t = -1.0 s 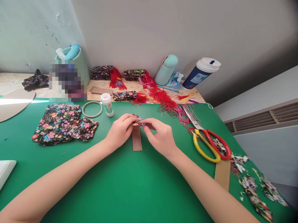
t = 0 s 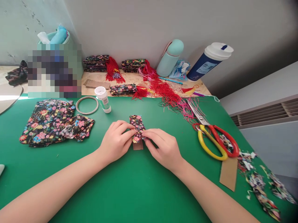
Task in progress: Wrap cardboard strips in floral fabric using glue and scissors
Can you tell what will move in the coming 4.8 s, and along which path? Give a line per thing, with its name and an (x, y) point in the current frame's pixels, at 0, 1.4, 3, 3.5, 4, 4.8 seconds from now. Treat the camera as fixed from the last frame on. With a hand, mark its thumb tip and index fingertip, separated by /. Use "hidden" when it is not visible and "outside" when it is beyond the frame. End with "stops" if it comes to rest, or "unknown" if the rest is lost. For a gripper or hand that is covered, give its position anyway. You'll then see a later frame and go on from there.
small floral fabric piece: (137, 128) (137, 133) (137, 135) (137, 136) (136, 135) (136, 131)
wide cardboard strip: (229, 173) (229, 173) hidden hidden (225, 136) (142, 118)
left hand: (133, 134)/(138, 132) (132, 139)/(138, 140) (130, 132)/(135, 132) (129, 132)/(135, 132) (129, 139)/(135, 138) (139, 151)/(143, 140)
right hand: (147, 137)/(141, 137) (145, 144)/(140, 146) unknown

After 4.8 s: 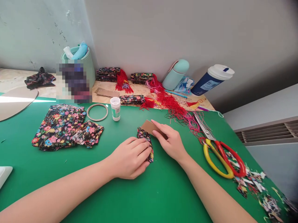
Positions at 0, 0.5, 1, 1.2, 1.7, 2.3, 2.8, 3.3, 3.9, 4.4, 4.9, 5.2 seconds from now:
small floral fabric piece: (146, 141) (150, 151) (149, 148) (149, 147) (149, 150) (148, 143) (147, 146) (147, 150) (145, 140) (144, 144) (144, 145) (145, 147)
wide cardboard strip: (153, 129) (148, 133) (146, 130) (146, 127) (147, 132) (150, 124) (149, 135) (146, 141) (146, 151) (146, 164) (148, 170) (151, 143)
left hand: (149, 163)/(153, 151) (149, 161)/(150, 147) (149, 163)/(150, 147) (149, 164)/(150, 147) (149, 162)/(150, 146) (148, 161)/(151, 147) (140, 142)/(143, 124) (145, 145)/(145, 124) (135, 140)/(146, 131) (134, 141)/(145, 132) (132, 144)/(146, 132) (131, 143)/(146, 132)
right hand: (154, 131)/(150, 120) (147, 136)/(143, 124) (146, 132)/(142, 121) (146, 129)/(143, 119) (147, 133)/(142, 123) (150, 125)/(147, 117) (154, 137)/(149, 136) (151, 141)/(144, 141) (151, 153)/(148, 156) (155, 164)/(153, 169) (158, 170)/(157, 175) (158, 145)/(151, 144)

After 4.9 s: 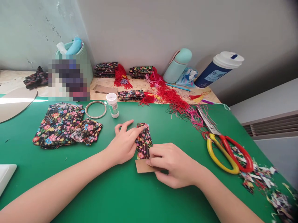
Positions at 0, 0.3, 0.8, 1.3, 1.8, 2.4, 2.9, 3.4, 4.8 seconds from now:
small floral fabric piece: (143, 141) (144, 144) (144, 137) (144, 139) (144, 142) (147, 142) (145, 131) (146, 141) (145, 137)
wide cardboard strip: (147, 166) (149, 139) (145, 145) (147, 158) (150, 166) (157, 128) (148, 139) (145, 129) (153, 125)
left hand: (131, 141)/(144, 128) (130, 140)/(144, 128) (129, 140)/(144, 126) (128, 142)/(145, 126) (128, 141)/(144, 127) (138, 150)/(148, 145) (147, 159)/(149, 157) (145, 159)/(149, 158) (140, 166)/(150, 148)
right hand: (157, 166)/(156, 171) (157, 141)/(150, 140) (152, 146)/(146, 146) (158, 159)/(156, 164) (160, 168)/(159, 173) (158, 129)/(157, 121) (149, 140)/(143, 133) (150, 130)/(143, 123) (147, 132)/(150, 117)

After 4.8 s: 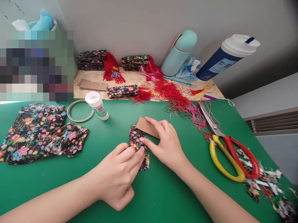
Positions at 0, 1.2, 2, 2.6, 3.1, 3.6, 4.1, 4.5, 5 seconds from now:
wide cardboard strip: (149, 128) (147, 128) (146, 135) (150, 133) (150, 131) (148, 130) (151, 131) (160, 139) (166, 148)
left hand: (132, 182)/(145, 157) (137, 174)/(146, 158) stops
right hand: (142, 136)/(145, 118) (146, 139)/(152, 138) (147, 142)/(150, 143) (146, 143)/(151, 144) (147, 143)/(156, 148) (145, 143)/(156, 149) (147, 142)/(158, 150) (147, 144)/(159, 154) (147, 144)/(151, 152)

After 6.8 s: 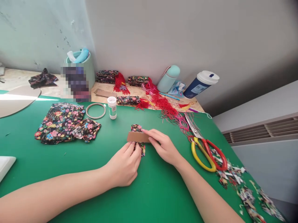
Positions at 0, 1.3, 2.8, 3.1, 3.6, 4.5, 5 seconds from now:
small floral fabric piece: (139, 144) (138, 147) (141, 141) (140, 145) (134, 133) (141, 141) (141, 140)
wide cardboard strip: (139, 138) (141, 140) (155, 126) (162, 129) stops
left hand: (138, 167)/(142, 150) (139, 143)/(143, 125) (138, 146)/(144, 135) (145, 164)/(145, 137) (137, 136)/(134, 128) stops
right hand: (149, 137)/(140, 132) (142, 143)/(138, 143) (159, 132)/(158, 123) (159, 138)/(153, 128) (155, 136)/(151, 129) (142, 148)/(138, 154) (144, 151)/(142, 152)

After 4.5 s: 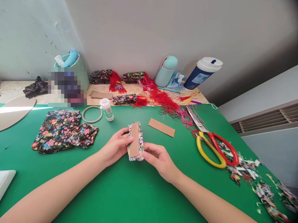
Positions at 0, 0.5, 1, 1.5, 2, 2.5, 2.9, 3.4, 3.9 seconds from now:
left hand: (135, 137)/(134, 129) (135, 137)/(134, 129) (135, 138)/(135, 129) (135, 137)/(135, 128) (137, 140)/(137, 130) (139, 143)/(141, 135) (136, 148)/(137, 144) (136, 148)/(144, 145) (132, 142)/(140, 135)
right hand: (140, 152)/(137, 158) (143, 155)/(141, 155) (152, 218)/outside (155, 205)/(165, 217) (141, 141)/(142, 146) (142, 143)/(142, 147) (155, 133)/(150, 132) (143, 145)/(141, 140) (143, 145)/(139, 143)

